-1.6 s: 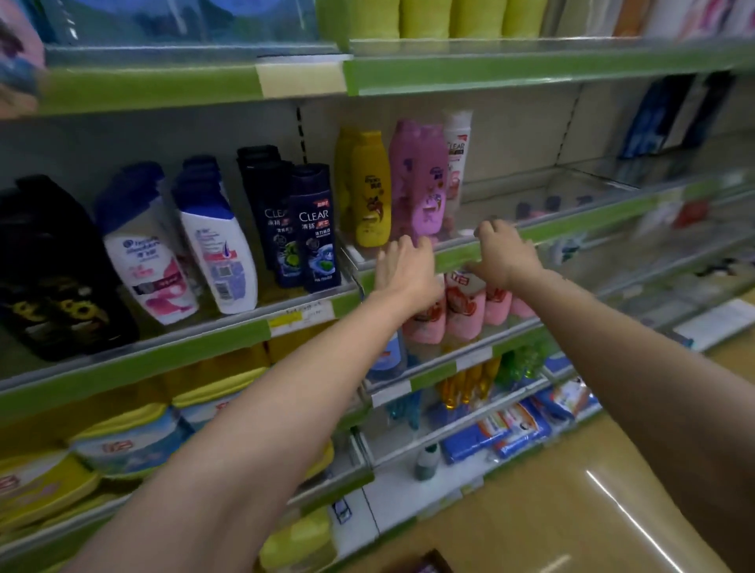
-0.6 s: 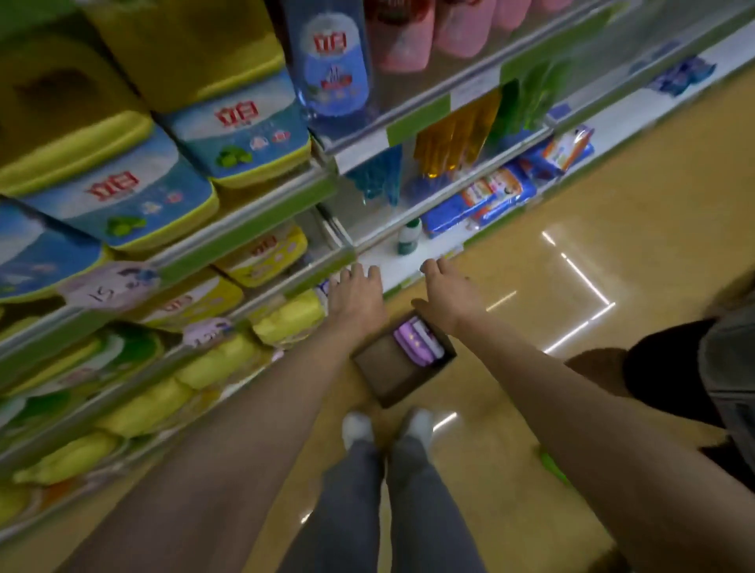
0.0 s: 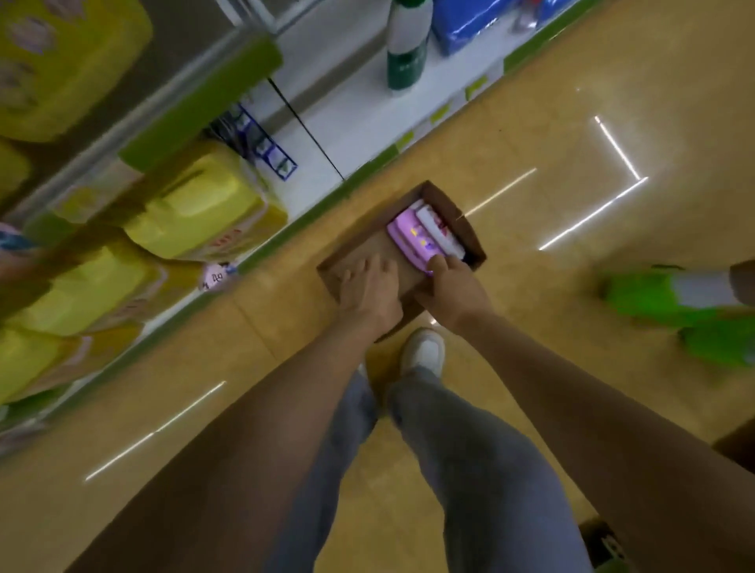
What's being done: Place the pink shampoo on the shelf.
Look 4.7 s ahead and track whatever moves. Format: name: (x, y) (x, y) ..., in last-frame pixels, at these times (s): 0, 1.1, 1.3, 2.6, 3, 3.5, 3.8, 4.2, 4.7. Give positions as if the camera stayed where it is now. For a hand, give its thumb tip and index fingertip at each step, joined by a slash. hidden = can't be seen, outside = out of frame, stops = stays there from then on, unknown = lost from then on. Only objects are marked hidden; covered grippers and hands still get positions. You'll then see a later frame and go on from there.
pink shampoo bottle: (415, 239) (380, 263) (384, 258) hidden hidden hidden hidden hidden hidden
white Head & Shoulders bottle with blue cap: (438, 232) (435, 251) (435, 274) hidden hidden hidden hidden hidden hidden
left hand: (394, 296)/(388, 267) (396, 263)/(396, 251) (384, 272)/(372, 251) unknown
right hand: (420, 291)/(430, 262) (425, 258)/(415, 240) (422, 271)/(423, 255) unknown

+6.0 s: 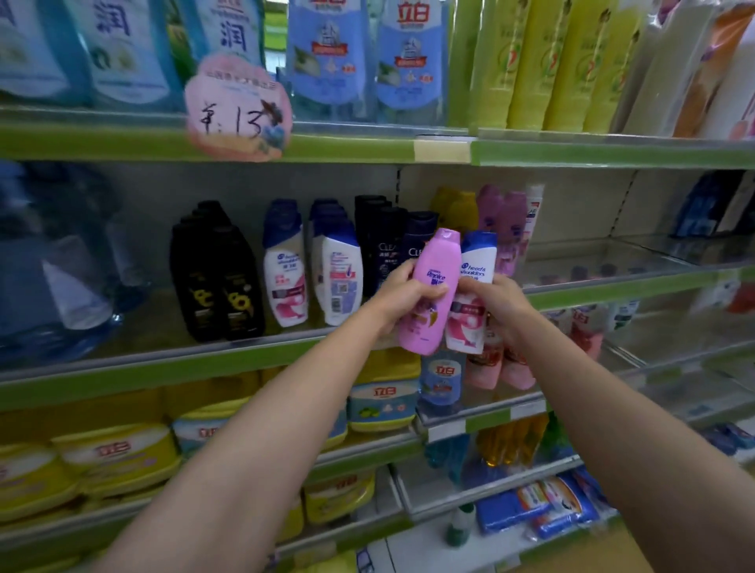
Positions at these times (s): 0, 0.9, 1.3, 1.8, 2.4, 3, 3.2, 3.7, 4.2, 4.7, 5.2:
pink shampoo bottle: (431, 293) (269, 288) (241, 285) (242, 285) (247, 288) (287, 288) (293, 286) (283, 285) (283, 285) (281, 288) (293, 282)
white Head & Shoulders bottle with blue cap: (471, 293) (325, 281) (305, 279) (293, 275) stops
left hand: (444, 292)/(434, 274) (285, 286)/(276, 267) (256, 283)/(248, 264) (256, 283)/(249, 262) (260, 284)/(252, 265) (301, 285)/(294, 265) (306, 282)/(299, 263) (295, 282)/(286, 263) (296, 283)/(287, 264) (292, 284)/(285, 266) (305, 279)/(297, 260)
right hand: (449, 285)/(453, 284) (295, 276)/(311, 269) (279, 279)/(295, 267) (268, 277)/(285, 261) (277, 283)/(303, 277) (351, 263)/(359, 265) (354, 257)/(372, 243) (333, 282)/(354, 268) (331, 280)/(359, 258) (327, 278)/(354, 266) (314, 267)/(350, 268)

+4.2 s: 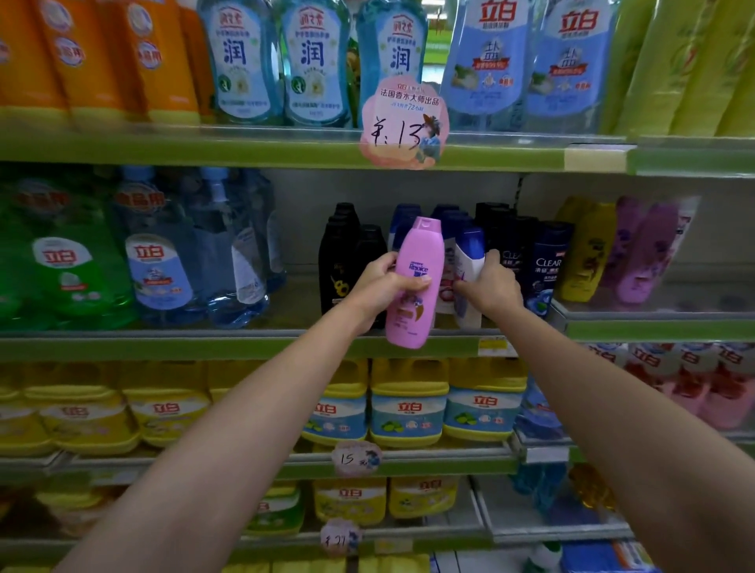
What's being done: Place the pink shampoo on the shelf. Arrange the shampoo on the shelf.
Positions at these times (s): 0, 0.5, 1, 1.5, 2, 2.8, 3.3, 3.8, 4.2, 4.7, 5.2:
pink shampoo bottle: (415, 284) (412, 285) (423, 281) (470, 282) (596, 298) (691, 256) (669, 261) stops
left hand: (429, 283)/(420, 264) (426, 282)/(417, 265) (438, 279)/(428, 261) (486, 284)/(473, 263) (608, 301)/(588, 280) (654, 289)/(653, 284) (652, 295)/(653, 292) (613, 363)/(608, 355) (564, 471)/(558, 447) outside outside
right hand: (453, 283)/(481, 264) (450, 281)/(475, 272) (441, 269)/(471, 273) (484, 299)/(484, 296) (581, 316)/(572, 300) (670, 274)/(669, 255) (647, 291)/(656, 271) (640, 362)/(659, 344) (593, 488)/(612, 465) outside outside

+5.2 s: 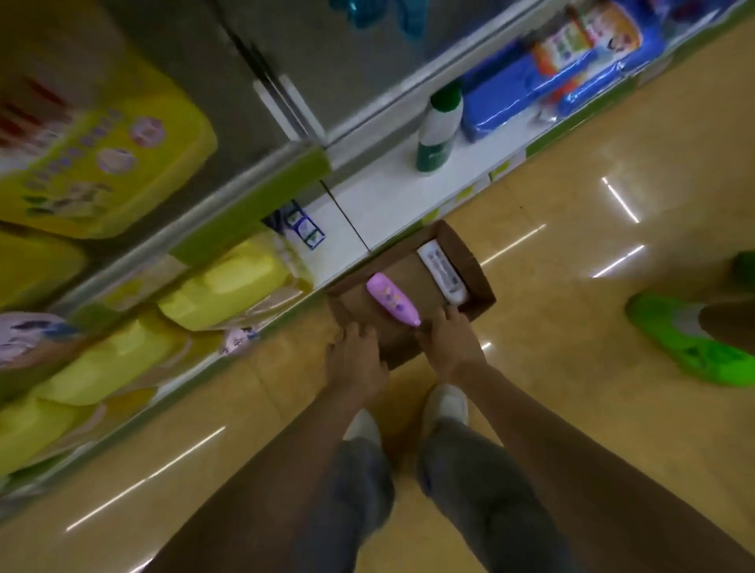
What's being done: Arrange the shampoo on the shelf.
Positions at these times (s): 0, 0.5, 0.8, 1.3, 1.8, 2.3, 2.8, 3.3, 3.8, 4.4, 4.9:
pink shampoo bottle: (393, 300) (397, 301) (391, 308) (380, 310) (328, 301) hidden hidden hidden hidden hidden hidden
white Clear shampoo bottle: (442, 272) (433, 262) (439, 274) (405, 306) (498, 341) hidden hidden hidden hidden hidden hidden
left hand: (384, 357)/(373, 337) (397, 299)/(403, 281) (390, 319)/(388, 287) (400, 312)/(370, 300) (397, 288)/(323, 260) unknown
right hand: (420, 331)/(428, 317) (433, 289)/(423, 277) (438, 287)/(418, 278) (409, 322)/(417, 294) (411, 333)/(503, 261) unknown

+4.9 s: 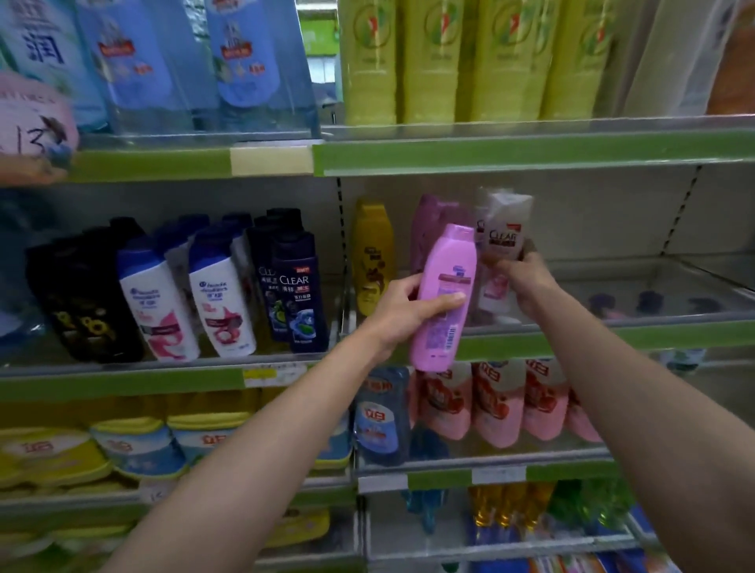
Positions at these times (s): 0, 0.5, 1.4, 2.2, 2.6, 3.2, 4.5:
pink shampoo bottle: (444, 299) (423, 311) (480, 307) (481, 267) (479, 268) (476, 280) (476, 280)
white Clear shampoo bottle: (503, 252) (499, 252) (513, 225) (513, 225) (513, 225) (513, 225) hidden
left hand: (461, 299)/(458, 287) (449, 309)/(443, 281) (471, 309)/(478, 291) (443, 297)/(426, 281) (436, 293)/(422, 279) (417, 303)/(413, 290) (86, 330)/(80, 330)
right hand: (485, 263)/(499, 242) (481, 264)/(521, 261) (455, 338)/(466, 326) (472, 297)/(477, 273) (471, 298)/(479, 277) (463, 327)/(480, 309) (94, 349)/(120, 326)

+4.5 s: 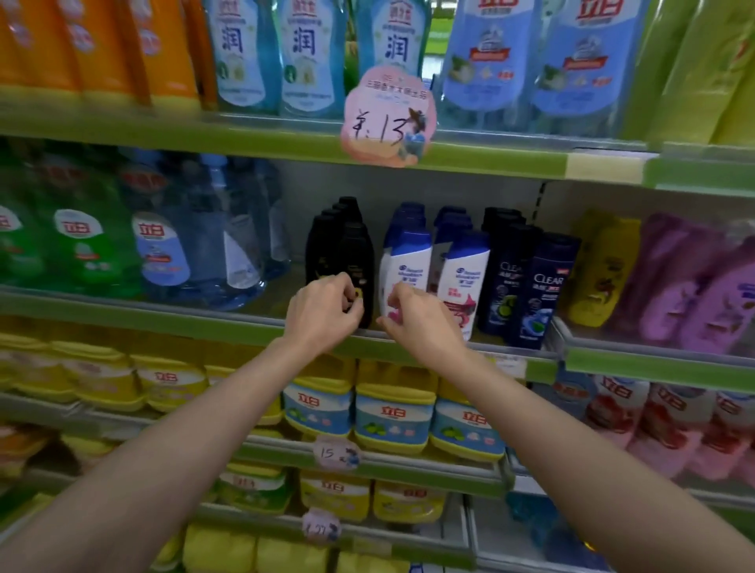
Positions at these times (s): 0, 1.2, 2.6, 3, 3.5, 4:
black shampoo bottle: (355, 272) (357, 276) (331, 276) (333, 276) (331, 276) (321, 270)
black shampoo bottle: (323, 250) (325, 263) (328, 216) (332, 217) (332, 216) (322, 211)
left hand: (362, 295)/(353, 295) (334, 288)/(309, 264) (322, 299)/(312, 260) (318, 316)/(320, 272) (326, 293)/(322, 267) (317, 228)/(334, 242)
right hand: (377, 313)/(391, 297) (359, 294)/(383, 265) (319, 306)/(351, 275) (331, 318)/(343, 284) (314, 314)/(346, 276) (309, 281)/(329, 257)

